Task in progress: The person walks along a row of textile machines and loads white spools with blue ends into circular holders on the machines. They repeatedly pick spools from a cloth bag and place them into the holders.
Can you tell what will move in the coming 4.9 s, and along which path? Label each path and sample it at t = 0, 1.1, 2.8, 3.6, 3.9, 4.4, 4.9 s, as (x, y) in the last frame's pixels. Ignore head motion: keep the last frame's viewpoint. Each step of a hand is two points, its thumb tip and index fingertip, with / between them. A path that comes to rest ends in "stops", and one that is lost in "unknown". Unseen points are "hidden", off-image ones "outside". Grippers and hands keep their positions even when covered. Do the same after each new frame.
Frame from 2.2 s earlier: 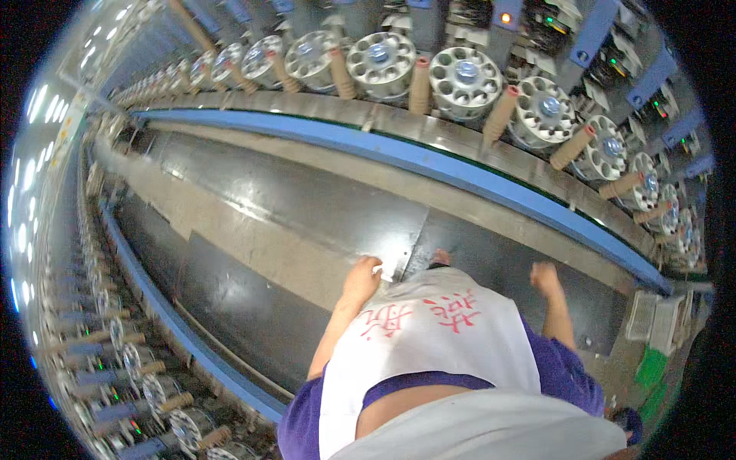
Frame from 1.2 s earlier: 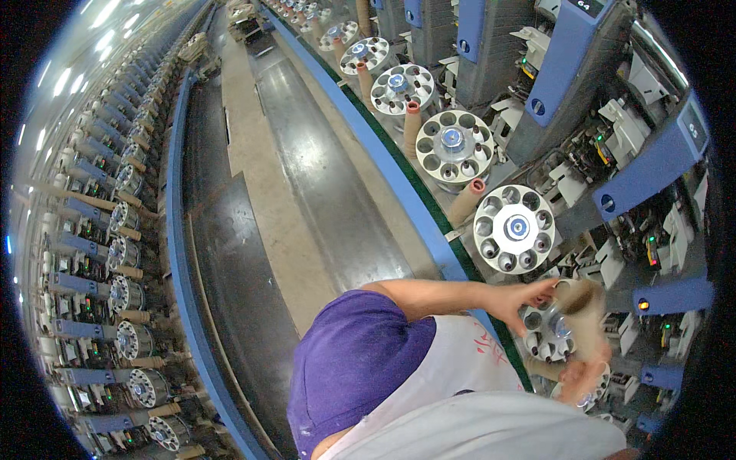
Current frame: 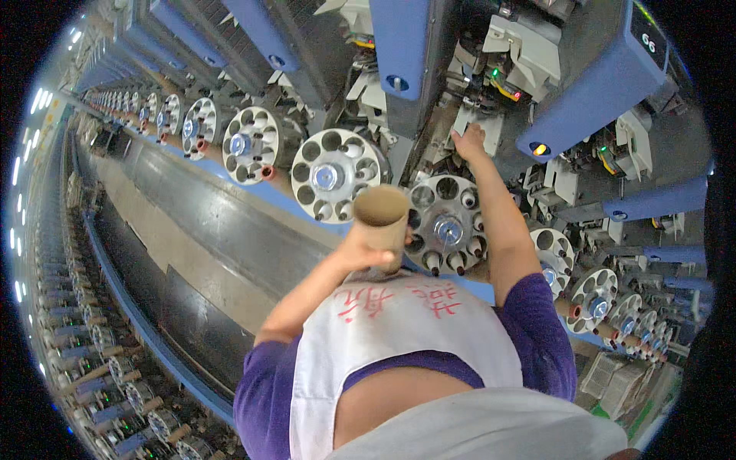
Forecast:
brown cardboard cone with red tip: (379, 227) (520, 142) hidden hidden hidden hidden hidden
left hand: (392, 259)/(402, 216) (521, 178)/(524, 119) (484, 89)/(494, 56) (296, 294)/(293, 288) (246, 293)/(245, 289) (176, 242)/(175, 234) (223, 314)/(228, 316)
right hand: (454, 130)/(474, 124) (562, 170)/(578, 153) (616, 51)/(616, 39) (542, 138)/(543, 146) (383, 166)/(386, 164) (247, 198)/(252, 196) (126, 200)/(125, 201)

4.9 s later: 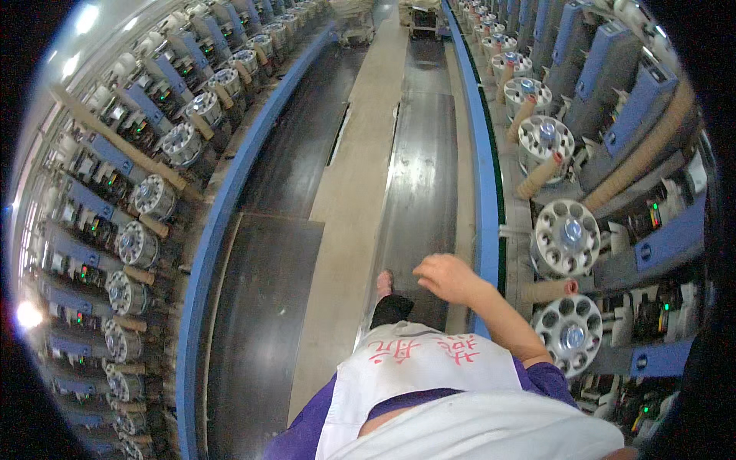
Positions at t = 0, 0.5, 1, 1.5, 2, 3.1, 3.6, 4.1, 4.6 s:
left hand: (306, 403)/(307, 403) (346, 127)/(348, 126) (345, 169)/(342, 175) (375, 59)/(371, 63) (399, 53)/(398, 56) outside outside outside outside
right hand: (426, 283)/(423, 275) (501, 265)/(504, 271) (491, 130)/(493, 135) (455, 55)/(459, 60) (468, 23)/(471, 25) (478, 10)/(481, 11) (508, 16)/(505, 16) (499, 2)/(504, 3) outside

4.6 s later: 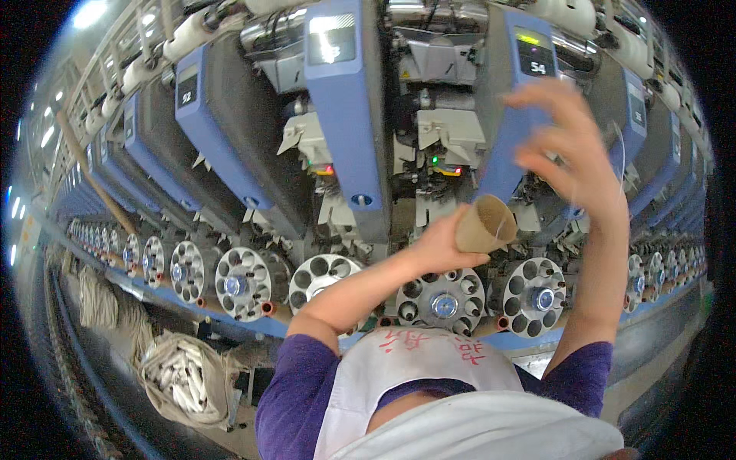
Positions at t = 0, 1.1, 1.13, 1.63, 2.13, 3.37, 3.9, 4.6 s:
brown cardboard cone with red tip: (483, 225) (446, 65) (450, 72) (500, 126) (427, 53) hidden hidden hidden
left hand: (491, 260)/(484, 206) (486, 53)/(456, 46) (488, 63)/(460, 55) (525, 135)/(508, 104) (440, 24)/(432, 31) (456, 231)/(444, 228) (344, 411)/(347, 421) outside
right hand: (505, 196)/(506, 173) outside outside (557, 10)/(561, 5) (496, 205)/(501, 199) outside (447, 222)/(450, 216) (315, 432)/(310, 428)

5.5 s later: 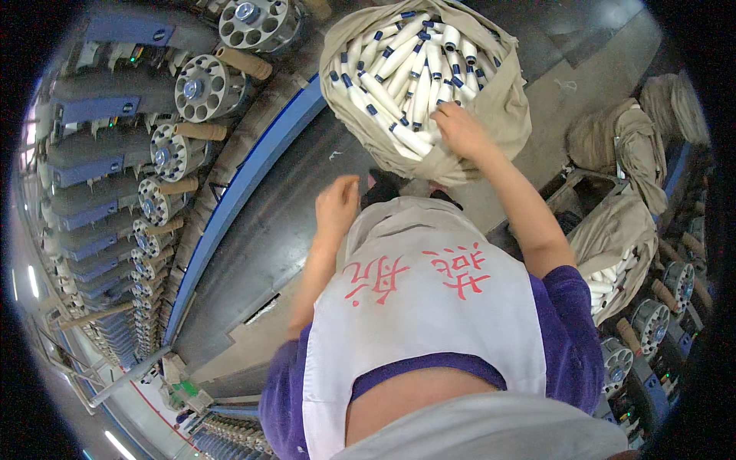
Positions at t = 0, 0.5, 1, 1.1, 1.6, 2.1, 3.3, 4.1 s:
cloth bag of blue-tipped spools on a cart: (423, 92) (425, 78) (426, 49) stops
bunch of white spools with blue ends: hidden hidden (362, 76) (362, 71) (360, 30) (357, 20) (236, 95) (229, 64)
left hand: (355, 185)/(354, 181) (368, 99)/(368, 90) (367, 54)/(378, 49) (360, 58)/(371, 53) (310, 20)/(337, 20) (330, 9)/(354, 11) (189, 92)/(207, 81) (189, 68)/(204, 58)
right hand: (443, 126)/(435, 115) (439, 120)/(443, 110) (443, 86)/(452, 64) (475, 106)/(482, 90) (414, 87)/(416, 60) (495, 33)/(486, 32) (295, 79)/(306, 89) (326, 14)/(330, 23)

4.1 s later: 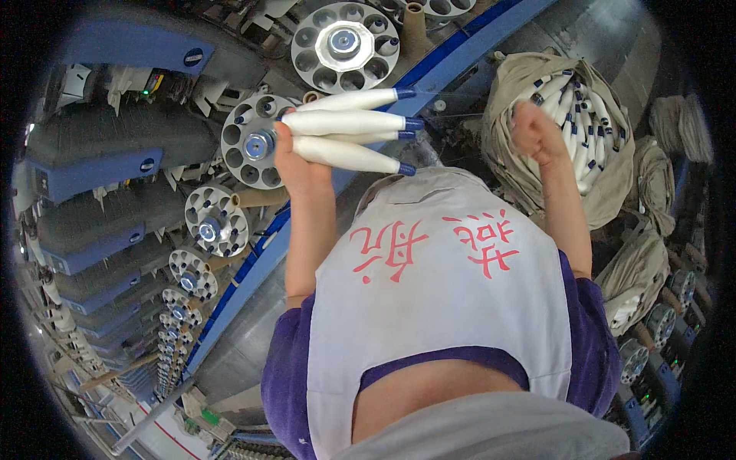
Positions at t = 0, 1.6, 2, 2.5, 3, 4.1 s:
bunch of white spools with blue ends: (347, 130) (327, 172) (296, 195) (288, 198) hidden hidden
left hand: (276, 126)/(297, 109) (258, 171)/(278, 152) (252, 172)/(271, 163) (260, 181)/(273, 181) (188, 162)/(239, 149) (304, 86)/(294, 86)
right hand: (508, 106)/(515, 123) (514, 68)/(496, 58) (320, 143)/(322, 156) (300, 171)/(291, 190) (230, 166)/(226, 162) (553, 196)/(559, 181)

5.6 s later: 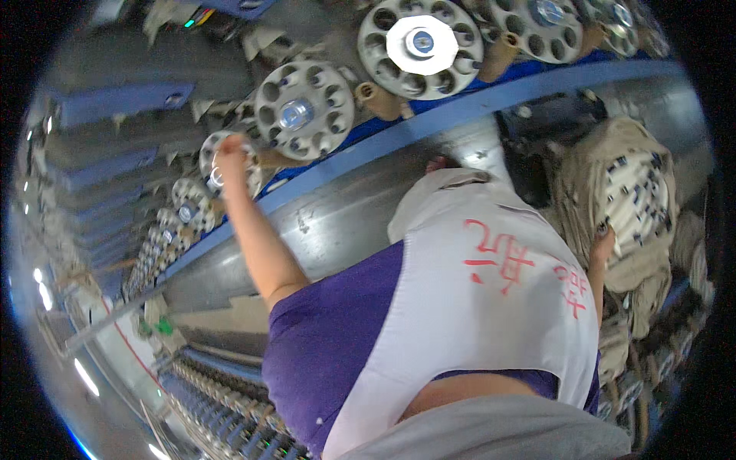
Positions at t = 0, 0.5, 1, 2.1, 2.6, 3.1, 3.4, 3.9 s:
white spool with blue ends: (603, 235) (622, 285) (591, 246) hidden hidden hidden hidden hidden
bunch of white spools with blue ends: hidden hidden hidden (663, 168) (646, 123) (560, 51) (583, 55) (608, 47)
left hand: (239, 137)/(238, 139) (317, 69)/(305, 62) (593, 174)/(596, 179) (668, 150)/(659, 144) (627, 66)/(639, 68) outside outside (590, 3)/(586, 4)
right hand: (603, 230)/(612, 223) (634, 316)/(635, 298) (582, 229)/(586, 219) (667, 182)/(676, 186) (692, 142)/(686, 128) (605, 86)/(598, 95) (671, 124)/(664, 128) (620, 71)/(617, 61)

